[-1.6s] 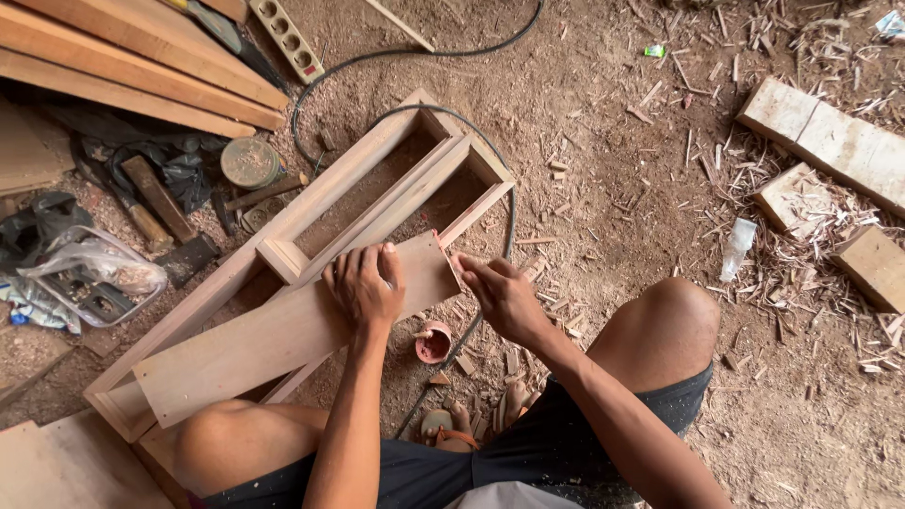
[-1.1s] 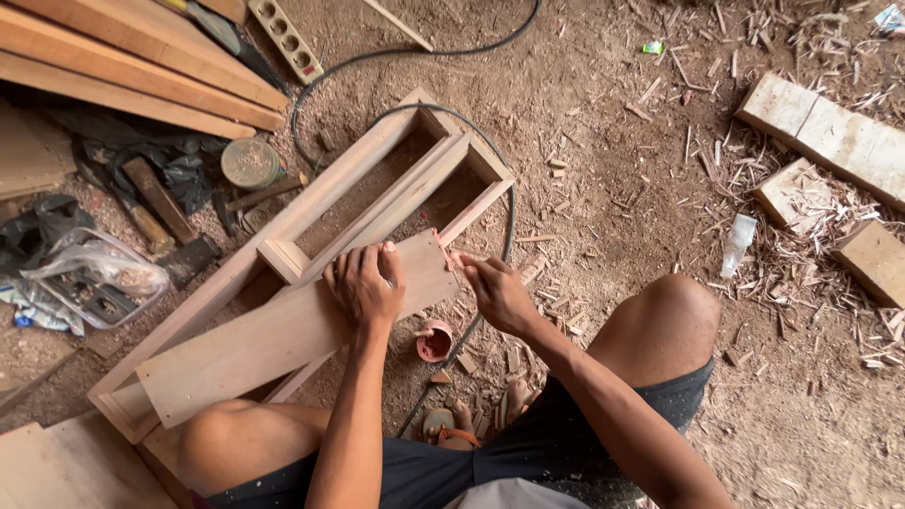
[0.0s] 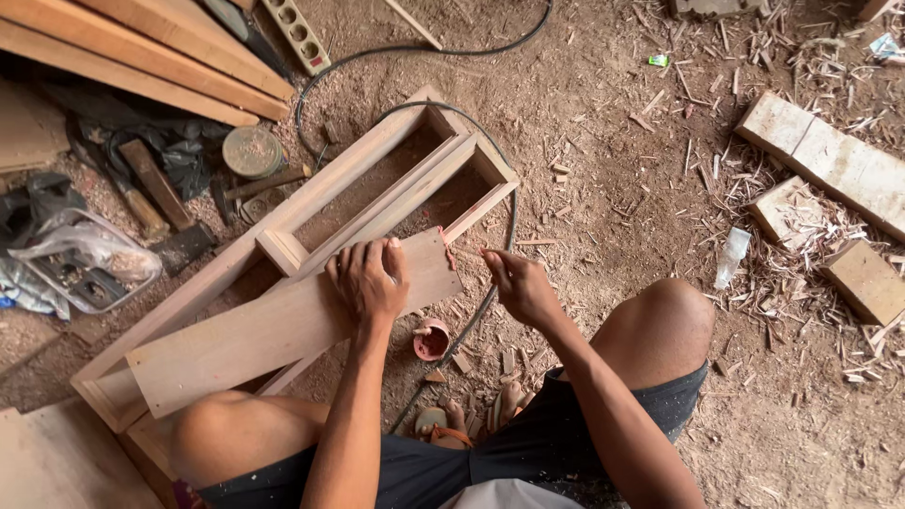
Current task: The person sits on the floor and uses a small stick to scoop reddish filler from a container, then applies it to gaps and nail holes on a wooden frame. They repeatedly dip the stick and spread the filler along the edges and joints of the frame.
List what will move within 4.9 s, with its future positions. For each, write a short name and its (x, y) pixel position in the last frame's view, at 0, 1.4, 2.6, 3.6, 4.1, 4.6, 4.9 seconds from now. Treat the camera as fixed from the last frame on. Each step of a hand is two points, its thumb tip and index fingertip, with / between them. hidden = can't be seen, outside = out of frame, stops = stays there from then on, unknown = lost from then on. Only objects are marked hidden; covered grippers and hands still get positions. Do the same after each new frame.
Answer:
long narrow wooden drawer box: (294, 324) (278, 329) (277, 330) (274, 333) (269, 333) stops
putty knife with dark handle: (498, 260) (479, 281) (484, 305) (487, 312) (491, 288) (469, 269) (493, 320)
left hand: (393, 243)/(388, 249) (379, 245)/(376, 251) (379, 247)/(377, 251) (378, 249)/(375, 253) (376, 249)/(375, 254) (364, 247)/(366, 257) (366, 248)/(365, 254)
right hand: (491, 260)/(482, 260) (467, 285)/(460, 275) (471, 301)/(465, 285) (471, 313)/(469, 295) (471, 284)/(470, 270) (437, 249)/(420, 242) (458, 303)/(446, 298)

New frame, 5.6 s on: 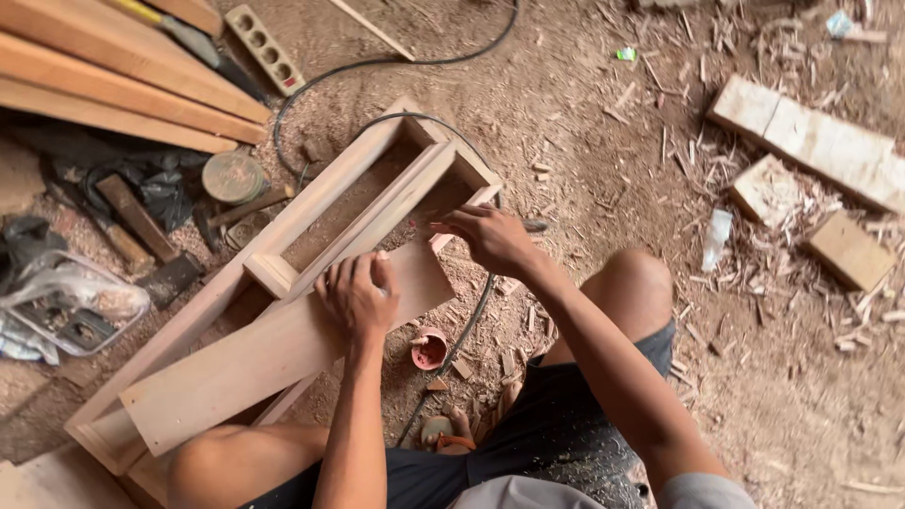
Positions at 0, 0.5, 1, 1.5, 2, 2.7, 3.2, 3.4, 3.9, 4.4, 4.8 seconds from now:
long narrow wooden drawer box: (290, 346) (321, 330) (333, 322) (342, 318) (358, 329) (327, 344) (308, 351) (285, 358) (264, 373) (286, 357) (312, 395)
putty knife with dark handle: (488, 226) (503, 230) (507, 235) (537, 279) (544, 266) (523, 269) (530, 264) (495, 234) (475, 291) (557, 301) (583, 269)
left hand: (379, 253)/(378, 261) (393, 249)/(387, 256) (398, 247)/(392, 254) (401, 248)/(394, 257) (414, 254)/(407, 260) (400, 261)/(396, 268) (392, 259)/(389, 265) (382, 265)/(380, 270) (365, 276)/(365, 278) (352, 285)/(332, 291) (358, 359)/(320, 345)
right hand: (448, 229)/(436, 224) (487, 231)/(448, 221) (493, 235)/(453, 234) (513, 282)/(486, 281) (522, 264)/(493, 262) (511, 271)/(476, 267) (507, 264)/(476, 257) (465, 247)/(454, 238) (455, 303)/(450, 290) (513, 299)/(496, 278) (559, 277)/(551, 254)

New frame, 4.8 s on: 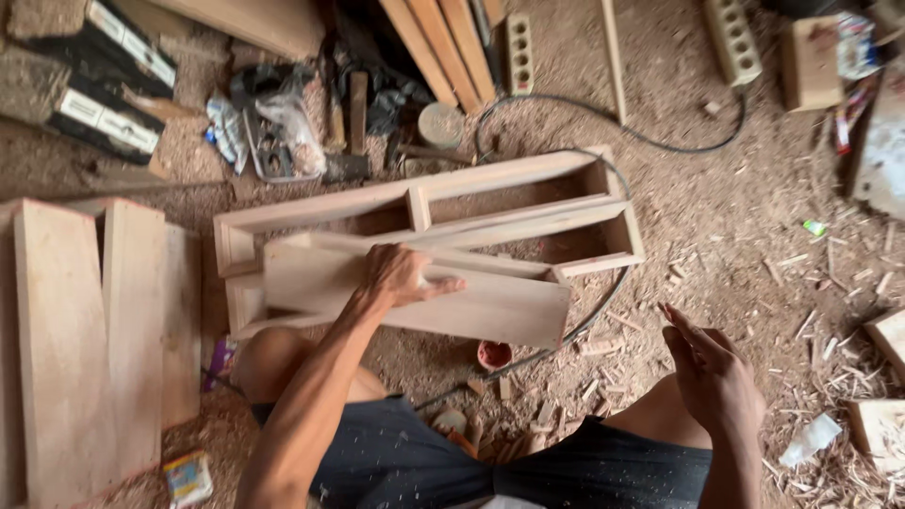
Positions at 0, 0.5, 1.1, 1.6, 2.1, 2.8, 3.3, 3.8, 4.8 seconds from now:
long narrow wooden drawer box: (413, 291) (360, 113) (425, 238) (446, 253) (436, 256) stops
putty knife with dark handle: (696, 345) (741, 351) (699, 348) (629, 336) (593, 286) (581, 285) (609, 274) (622, 297) (615, 299)
left hand: (458, 292)/(432, 264) (285, 118)/(295, 103) (380, 235)/(387, 229) (485, 301)/(485, 320) (538, 235)/(526, 240) (534, 228)/(525, 236) (532, 231)/(522, 237) stops
right hand: (669, 338)/(672, 316) (720, 337)/(729, 316) (697, 335)/(698, 313) (645, 317)/(631, 303) (594, 280)/(601, 264) (576, 287)/(572, 266) (606, 269)/(595, 257) (612, 284)/(592, 273) (605, 295)/(594, 276)

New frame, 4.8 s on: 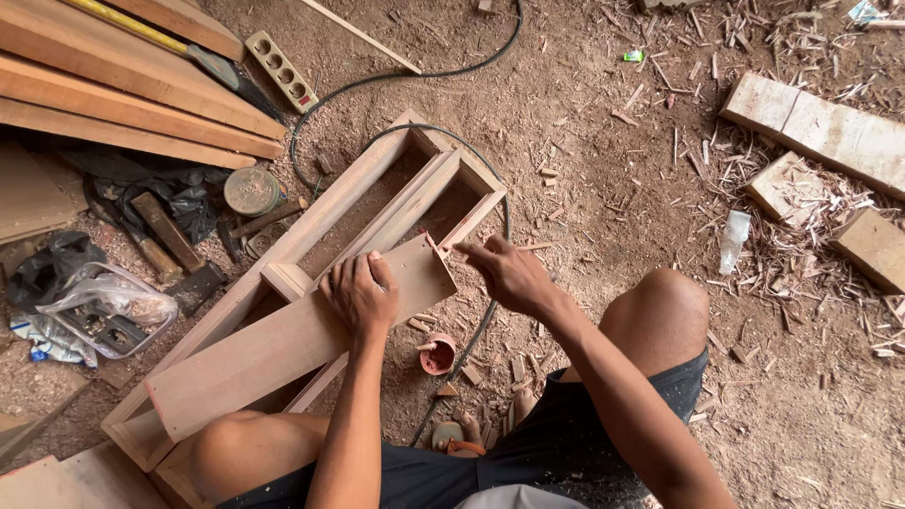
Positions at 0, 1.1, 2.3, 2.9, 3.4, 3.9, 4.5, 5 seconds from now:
putty knife with dark handle: (488, 260) (472, 257) (467, 279) (472, 300) (478, 302) (472, 295) (484, 305) (480, 277)
right hand: (477, 264)/(459, 252) (447, 253)/(428, 243) (452, 286)/(447, 272) (459, 299)/(455, 293) (465, 302)/(460, 293) (466, 300)/(463, 287) (470, 303)/(465, 293) (463, 277)/(463, 271)

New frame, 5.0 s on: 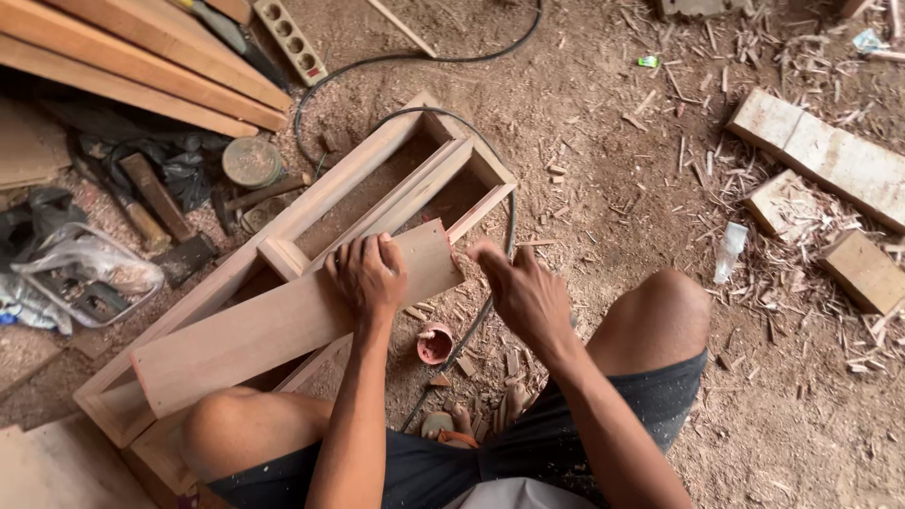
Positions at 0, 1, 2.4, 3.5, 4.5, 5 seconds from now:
putty knife with dark handle: (502, 269) (475, 230) (492, 246) (521, 273) (503, 294) (498, 299)
right hand: (485, 267)/(483, 261) (468, 230)/(454, 222) (485, 248)/(475, 238) (489, 264)/(476, 263) (495, 292)/(482, 281) (491, 295)/(482, 283)

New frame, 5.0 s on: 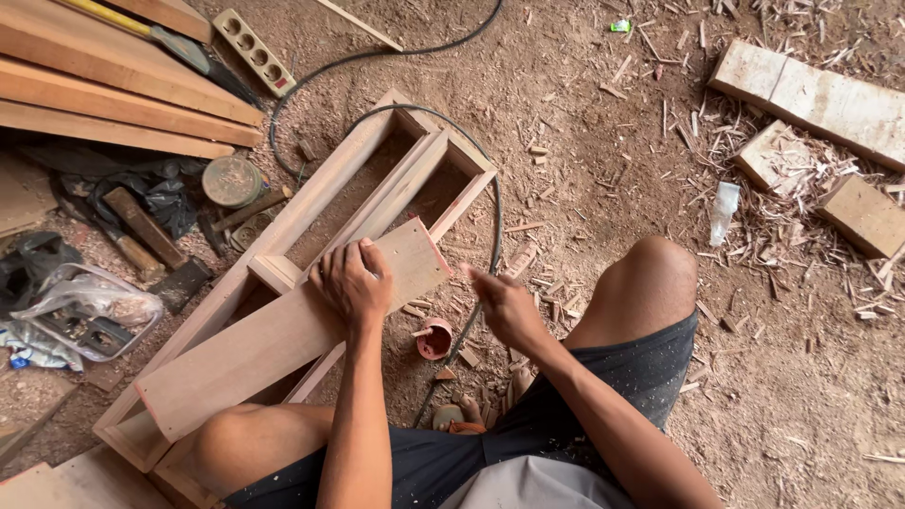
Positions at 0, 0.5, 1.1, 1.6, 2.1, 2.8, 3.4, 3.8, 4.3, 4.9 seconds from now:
long narrow wooden drawer box: (293, 328) (292, 330) (295, 332) (298, 328) (300, 329) (319, 323) (368, 289) (370, 288) (359, 333) (288, 317)
putty knife with dark handle: (486, 288) (484, 287) (476, 290) (476, 279) (485, 273) (472, 242) (515, 242) (563, 223) (567, 233) (537, 209)
left hand: (362, 241)/(366, 249) (364, 243)/(366, 249) (366, 244)/(368, 252) (368, 243)/(370, 251) (370, 240)/(371, 246) (381, 238)/(379, 248) (411, 220)/(407, 230) (402, 246)/(372, 243) (406, 362)/(371, 341) (348, 334)/(325, 323)
right hand: (478, 286)/(469, 274) (473, 289)/(466, 272) (470, 290)/(461, 275) (473, 286)/(462, 268) (476, 286)/(462, 266) (462, 249)/(449, 234) (500, 245)/(488, 249) (558, 223)/(546, 226) (546, 236)/(545, 233) (525, 210)/(521, 210)

